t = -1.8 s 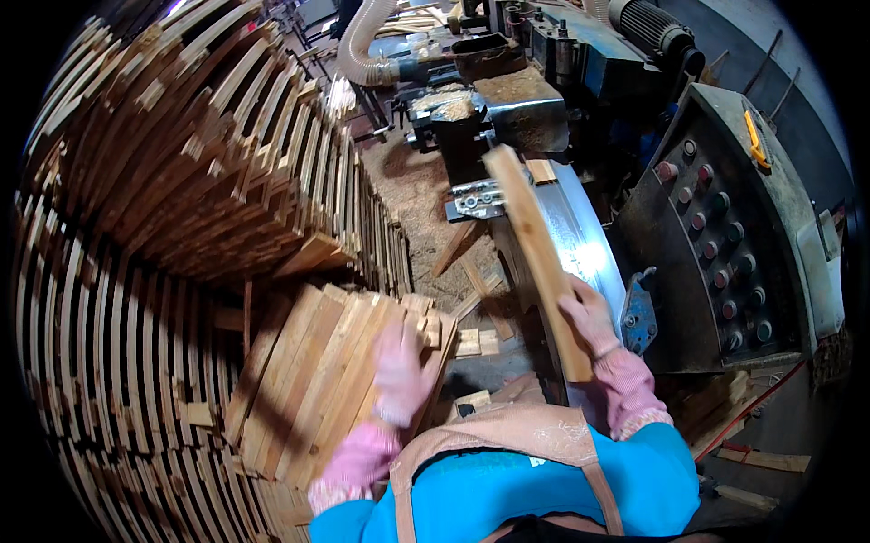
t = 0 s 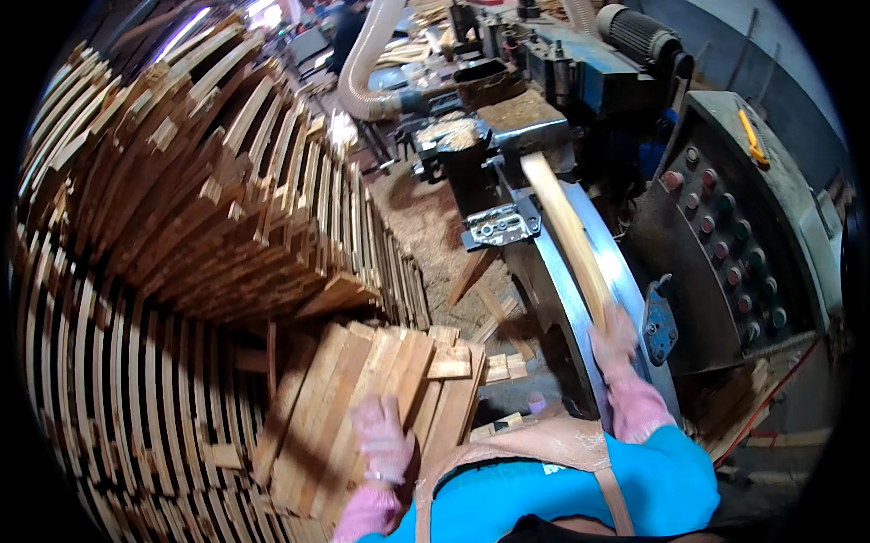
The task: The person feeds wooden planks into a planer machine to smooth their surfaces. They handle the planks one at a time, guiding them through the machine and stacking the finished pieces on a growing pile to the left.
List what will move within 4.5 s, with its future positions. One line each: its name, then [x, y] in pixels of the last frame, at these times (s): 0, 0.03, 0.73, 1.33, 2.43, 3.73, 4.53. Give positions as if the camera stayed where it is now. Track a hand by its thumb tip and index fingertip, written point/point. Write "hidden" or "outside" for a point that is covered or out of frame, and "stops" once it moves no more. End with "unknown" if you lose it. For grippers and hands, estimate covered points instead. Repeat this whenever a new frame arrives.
curved wooden plank: [574, 244] [578, 262] [571, 218] [553, 187] hidden hidden hidden
curved wooden plank: [397, 394] [397, 394] [407, 304] [577, 300] [574, 243] hidden hidden
curved wooden plank: hidden hidden [371, 426] [371, 426] [362, 389] [565, 191] [580, 236]
curved wooden plank: hidden hidden hidden [331, 412] [331, 412] [331, 412] [338, 375]
left hand: [409, 431]/[392, 402] [407, 434]/[391, 405] [428, 317]/[400, 287] [565, 356]/[557, 334] [365, 434]/[346, 407] [519, 327]/[505, 298] [344, 423]/[324, 396]
right hand: [594, 329]/[609, 305] [600, 345]/[615, 321] [558, 269]/[565, 256] [587, 387]/[603, 361] [593, 310]/[598, 300] [580, 272]/[597, 243] [590, 302]/[596, 292]

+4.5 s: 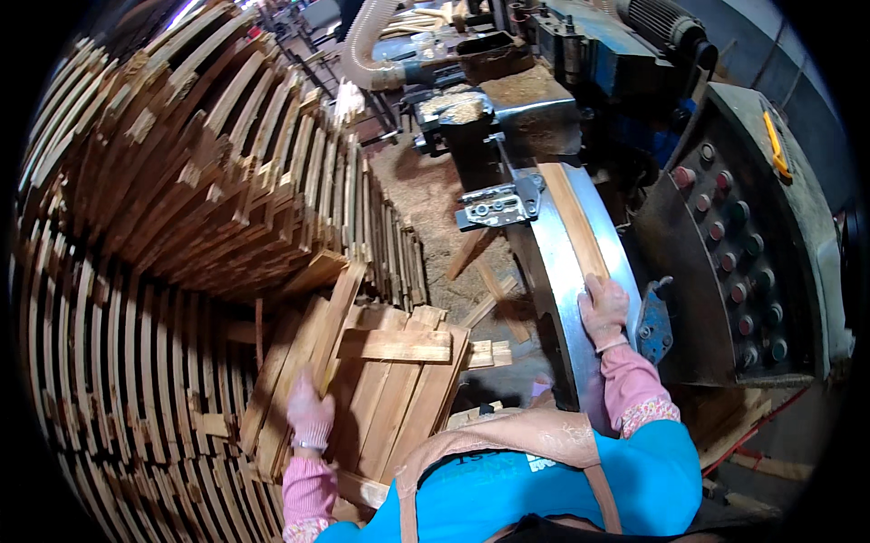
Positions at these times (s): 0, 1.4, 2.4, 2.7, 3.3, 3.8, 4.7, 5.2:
curved wooden plank: [321, 350] [564, 215] [595, 221] [595, 221] hidden hidden hidden hidden
curved wooden plank: [288, 383] [288, 383] [404, 207] [547, 243] [564, 179] [596, 285] [591, 288] [567, 204]
curved wooden plank: [266, 380] [266, 380] [266, 380] [266, 380] [266, 380] [279, 368] [283, 382] [288, 299]
left hand: [327, 397]/[309, 369] [366, 342]/[342, 315] [414, 204]/[415, 195] [530, 250]/[532, 245] [454, 284]/[430, 255] [269, 342]/[256, 342] [310, 378]/[287, 344] [313, 296]/[279, 244]
right hand: [585, 293]/[593, 283] [586, 306]/[606, 277] [539, 268]/[551, 241] [560, 359]/[587, 320] [584, 270]/[603, 242] [607, 408]/[633, 382] [603, 380]/[622, 361] [569, 256]/[579, 240]

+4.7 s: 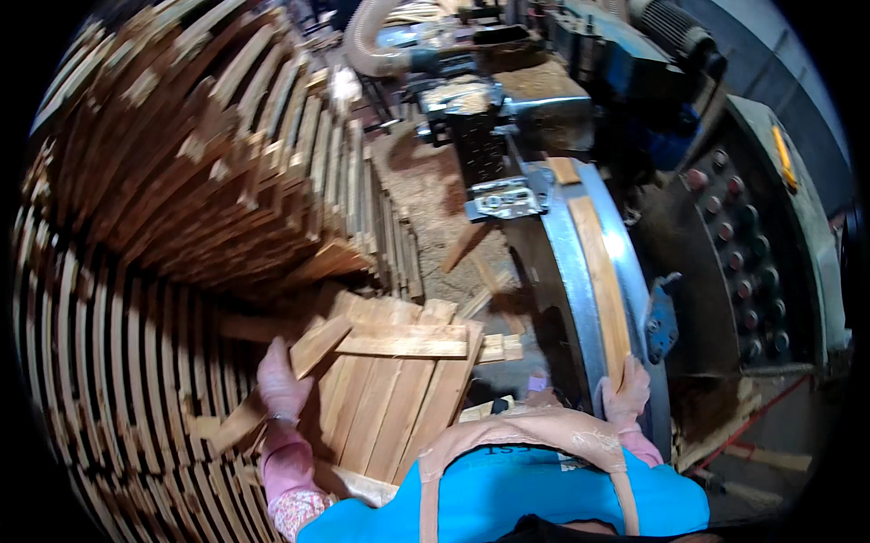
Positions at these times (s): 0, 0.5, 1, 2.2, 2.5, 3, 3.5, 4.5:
curved wooden plank: [604, 285] [580, 201] [579, 172] hidden hidden hidden hidden hidden
curved wooden plank: [283, 383] [307, 296] [555, 241] [605, 293] [582, 208] [583, 184] hidden hidden
thin wooden plank: [360, 341] [360, 341] [360, 341] [355, 340] [405, 251] [546, 213] [620, 298] [583, 206]
thin wooden plank: hidden hidden hidden hidden [399, 258] [531, 216] [534, 296] [477, 281]
left hand: [308, 376]/[285, 341] [323, 291]/[284, 231] [544, 204]/[550, 202] [364, 362]/[358, 323] [399, 288]/[375, 253] [520, 187]/[541, 198] [516, 256]/[531, 268] [433, 257]/[455, 247]
right hand: [609, 376]/[628, 357] [575, 253]/[586, 237] [561, 369]/[586, 320] [605, 373]/[624, 354] [584, 268]/[592, 257] [551, 359]/[578, 316] [613, 387]/[622, 372] [556, 252]/[558, 238]

